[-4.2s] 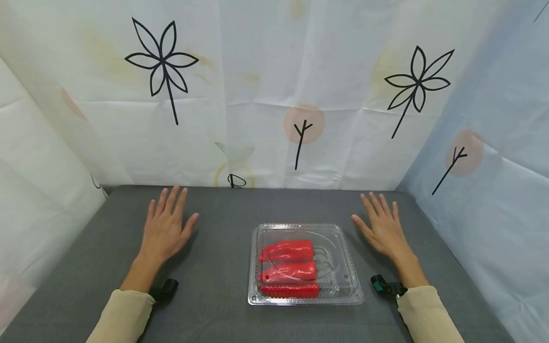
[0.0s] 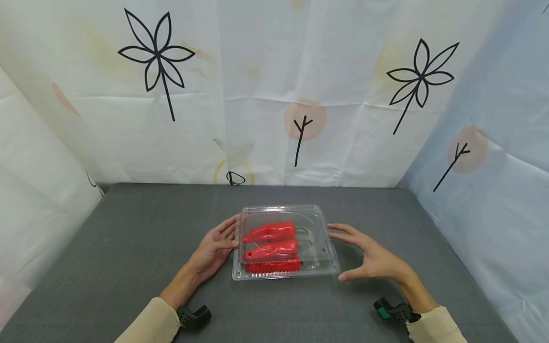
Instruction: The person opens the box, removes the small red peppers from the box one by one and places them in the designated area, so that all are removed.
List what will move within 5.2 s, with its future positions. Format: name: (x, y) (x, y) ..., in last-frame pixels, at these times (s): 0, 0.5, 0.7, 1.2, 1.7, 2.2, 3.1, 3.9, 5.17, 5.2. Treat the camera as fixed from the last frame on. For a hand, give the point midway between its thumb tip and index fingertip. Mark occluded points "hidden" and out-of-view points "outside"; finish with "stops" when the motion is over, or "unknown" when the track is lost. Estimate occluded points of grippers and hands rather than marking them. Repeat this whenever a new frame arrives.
clear plastic clamshell box: (285, 242) (282, 242) (282, 241) (282, 239) (287, 238) (287, 239) (295, 248) (302, 245) (300, 240) (300, 240)
small red pepper: (273, 251) (271, 250) (271, 249) (271, 248) (274, 248) (275, 247) (282, 256) (289, 251) (287, 244) (287, 244)
small red pepper: hidden hidden hidden hidden hidden hidden (281, 245) (287, 239) (287, 233) (287, 233)
small red pepper: (274, 267) (272, 265) (272, 265) (272, 263) (277, 262) (278, 262) (282, 273) (288, 266) (286, 260) (286, 260)
left hand: (237, 229) (235, 227) (236, 227) (234, 227) (237, 228) (238, 228) (244, 234) (251, 234) (258, 238) (258, 238)
right hand: (332, 255) (328, 257) (329, 258) (329, 252) (329, 245) (333, 245) (333, 234) stops

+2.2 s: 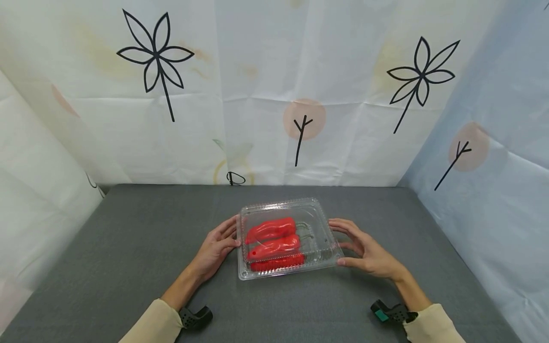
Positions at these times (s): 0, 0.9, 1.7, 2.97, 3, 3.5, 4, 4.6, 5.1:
clear plastic clamshell box: (287, 239) (295, 248) (303, 245) (301, 241) (301, 241) (304, 241) (302, 247) stops
small red pepper: (275, 248) (283, 256) (290, 251) (288, 244) (288, 244) (288, 246) (288, 259) (288, 266) (289, 273)
small red pepper: hidden (281, 245) (288, 239) (288, 233) (288, 233) (289, 234) (286, 244) (286, 252) (286, 256)
small red pepper: (279, 263) (283, 274) (289, 267) (287, 261) (287, 261) (287, 262) (288, 274) (289, 282) (290, 290)
left hand: (238, 229) (245, 234) (251, 235) (259, 239) (258, 239) (257, 237) (256, 222) (257, 195) (256, 195)
right hand: (334, 245) (334, 234) (337, 235) (336, 234) (336, 234) (337, 233) (335, 237) (335, 240) (335, 244)

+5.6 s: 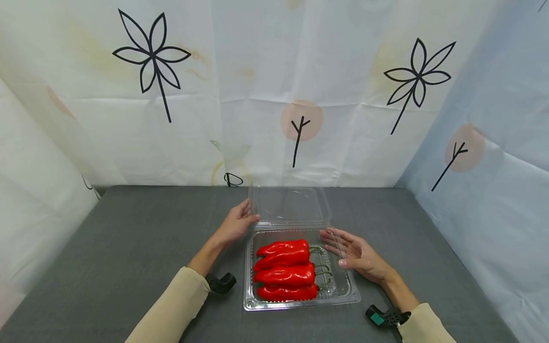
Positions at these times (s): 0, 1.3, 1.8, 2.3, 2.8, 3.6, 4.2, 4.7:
small red pepper: (287, 275) (287, 275) (287, 275) (288, 275) (289, 265) (221, 208) (158, 205) (140, 210)
left hand: (252, 208) (280, 236) (292, 271) (293, 281) (291, 266) (221, 206) (153, 201) (133, 208)

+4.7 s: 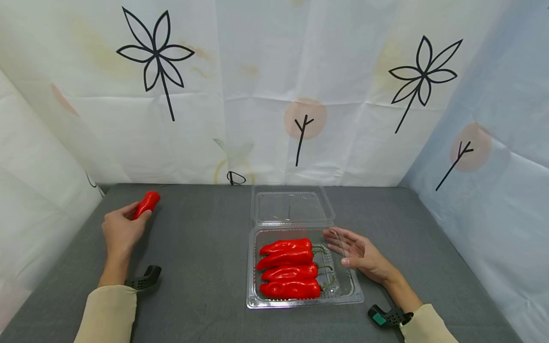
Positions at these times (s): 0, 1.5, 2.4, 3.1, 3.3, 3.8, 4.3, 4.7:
small red pepper: (144, 209) (144, 216) (146, 216) (145, 222) stops
left hand: (137, 207) (139, 213) (141, 211) (158, 191) (168, 191) (196, 193) (224, 205) (253, 222)

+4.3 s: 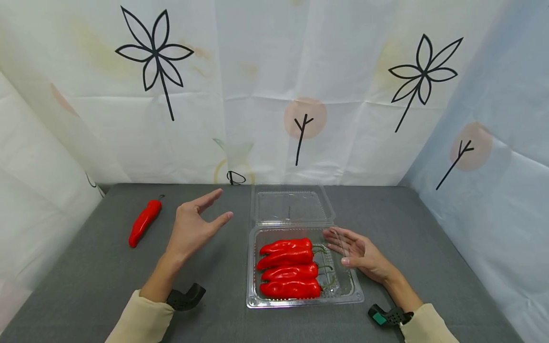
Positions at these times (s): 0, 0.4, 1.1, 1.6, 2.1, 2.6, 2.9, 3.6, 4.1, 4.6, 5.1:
small red pepper: (287, 258) (287, 258) (287, 258) (287, 258) (288, 258) (289, 259) (293, 260) (287, 240) (261, 216) (222, 198) (186, 198)
left hand: (223, 204) (253, 222) (285, 248) (287, 254) (289, 259) (289, 259) (292, 261) (284, 242) (257, 217) (217, 198) (178, 198)

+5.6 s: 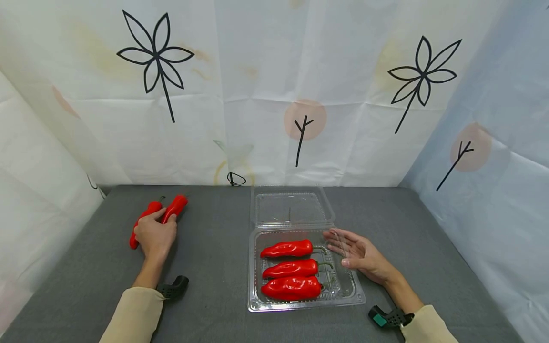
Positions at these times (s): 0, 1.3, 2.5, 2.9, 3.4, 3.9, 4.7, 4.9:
small red pepper: (172, 211) (168, 214) (162, 225) stops
left hand: (165, 211) (161, 212) (170, 199) (196, 197) (249, 219) (285, 253) (297, 286) (297, 289)

